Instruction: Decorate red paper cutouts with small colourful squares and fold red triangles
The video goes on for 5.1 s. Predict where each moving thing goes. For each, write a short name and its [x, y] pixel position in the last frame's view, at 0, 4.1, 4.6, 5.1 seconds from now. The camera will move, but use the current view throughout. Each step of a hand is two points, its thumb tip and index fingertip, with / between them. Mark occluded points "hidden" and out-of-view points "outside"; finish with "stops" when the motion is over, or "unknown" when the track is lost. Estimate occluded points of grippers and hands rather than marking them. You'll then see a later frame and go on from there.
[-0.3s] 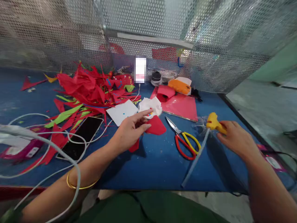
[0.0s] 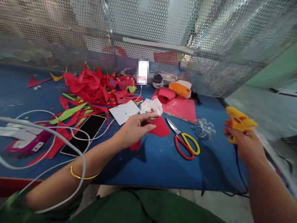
yellow hot glue gun: hidden hidden [176, 136] [182, 129]
red two-lobed paper cutout: [156, 128] [149, 132] stops
left hand: [156, 126]/[160, 116] [152, 128]/[153, 128] stops

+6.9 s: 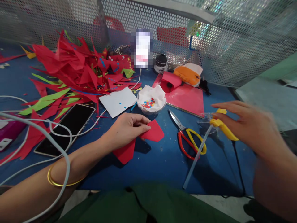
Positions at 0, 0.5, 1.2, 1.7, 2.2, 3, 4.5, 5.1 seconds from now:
red two-lobed paper cutout: [149, 133] [149, 135] [149, 135] [149, 135] [148, 133] [152, 133] [152, 136] [151, 139]
small blue square: hidden hidden hidden hidden [159, 98] [159, 130] stops
left hand: [151, 128]/[153, 128] [151, 130]/[154, 130] [149, 130]/[153, 131] [149, 130]/[153, 131] [149, 129]/[153, 129] [154, 132]/[155, 132] [155, 131]/[153, 122] [156, 134]/[157, 135]
right hand: [213, 112]/[211, 108] [159, 120]/[163, 124] [146, 99]/[145, 103] [147, 98]/[145, 101] [159, 95]/[159, 92] [165, 127]/[162, 128] [161, 128]/[162, 132] [159, 128]/[161, 131]

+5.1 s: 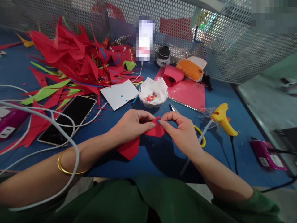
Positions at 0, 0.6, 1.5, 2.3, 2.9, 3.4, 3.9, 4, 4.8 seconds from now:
yellow hot glue gun: [222, 116] [222, 116] [222, 116] [221, 115] [220, 114] [252, 109] [196, 138] [193, 139] [182, 140]
red two-lobed paper cutout: [152, 131] [153, 131] [153, 134] [151, 126] [152, 126] [154, 124] [152, 119] stops
small blue square: [159, 121] [158, 122] hidden [155, 116] [157, 117] [157, 115] [154, 110] stops
left hand: [157, 125]/[158, 126] [157, 124]/[157, 127] [158, 127]/[159, 130] [157, 119]/[156, 122] [157, 118]/[156, 123] [156, 125]/[156, 123] [153, 118]/[152, 118] stops
right hand: [161, 120]/[162, 123] [163, 119]/[166, 116] [159, 122]/[163, 119] [201, 104]/[198, 107] [221, 125]/[221, 123] [233, 113]/[231, 112] [181, 144]/[178, 135] [179, 145]/[175, 139] [172, 143]/[173, 142]

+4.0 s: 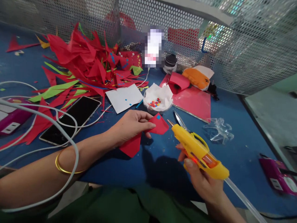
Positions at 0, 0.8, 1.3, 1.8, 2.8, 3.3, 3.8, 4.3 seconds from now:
yellow hot glue gun: [199, 152] [187, 152] [186, 151] [186, 152] [188, 152] [189, 153] [192, 151] [190, 145]
right hand: [183, 157]/[179, 149] [175, 153]/[176, 153] [175, 153]/[176, 153] [175, 153]/[177, 155] [175, 154]/[177, 154] [176, 155]/[178, 157] [179, 154]/[180, 154] [179, 149]/[180, 153]

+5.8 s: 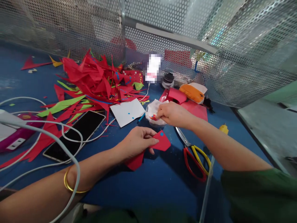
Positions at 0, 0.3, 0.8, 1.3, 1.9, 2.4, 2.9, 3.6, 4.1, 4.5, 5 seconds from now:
red two-lobed paper cutout: [159, 144] [159, 144] [159, 143] [159, 144] [159, 143] [159, 144] [159, 145] [159, 145] [160, 142] [162, 146] [167, 146]
small blue square: [161, 134] [162, 135] [161, 135] [161, 135] [162, 134] [161, 135] [162, 136] [161, 135] [162, 133] [166, 136] [171, 136]
small blue square: hidden hidden hidden hidden hidden hidden hidden hidden [181, 115] [171, 146] [174, 145]
left hand: [160, 142]/[162, 143] [160, 142]/[161, 143] [160, 142]/[160, 143] [160, 142]/[161, 143] [161, 142]/[161, 142] [160, 142]/[161, 143] [159, 143]/[162, 143] [160, 143]/[161, 144] [162, 141]/[163, 142] [165, 145]/[165, 145] [166, 150]/[162, 143]
right hand: [161, 116]/[156, 121] [161, 111]/[155, 114] [154, 114]/[154, 118] [153, 114]/[153, 117] [163, 113]/[162, 115] [162, 112]/[161, 114] [161, 115]/[159, 117] [161, 117]/[162, 121] [183, 117]/[181, 119] [172, 147]/[171, 149] [176, 145]/[174, 146]

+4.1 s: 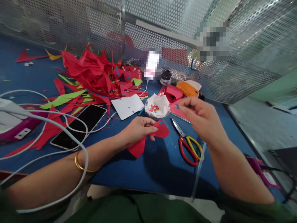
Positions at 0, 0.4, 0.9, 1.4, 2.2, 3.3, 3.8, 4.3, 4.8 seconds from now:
red two-lobed paper cutout: [159, 131] [161, 134] [165, 134] [164, 132] [165, 132] [165, 132] [165, 134] [164, 135] [162, 136]
small blue square: [161, 123] [164, 126] [169, 126] [166, 126] [168, 126] [169, 126] [167, 126] [166, 127] [165, 128]
small blue square: [178, 107] [168, 134] [171, 133] [169, 134] [166, 134] [167, 136] [171, 135] [170, 135] [166, 134]
left hand: [160, 130]/[161, 131] [163, 133]/[163, 133] [164, 137]/[161, 131] [165, 138]/[163, 137] [165, 135]/[163, 137] [166, 137]/[165, 138] [166, 137]/[161, 137] [165, 133]/[164, 131] [164, 135]/[164, 136]
right hand: [179, 108]/[177, 109] [169, 135]/[169, 137] [172, 133]/[170, 135] [172, 134]/[168, 138] [172, 133]/[171, 133] [172, 134]/[170, 137] [173, 133]/[172, 135] [172, 133]/[171, 135] [170, 133]/[169, 136]

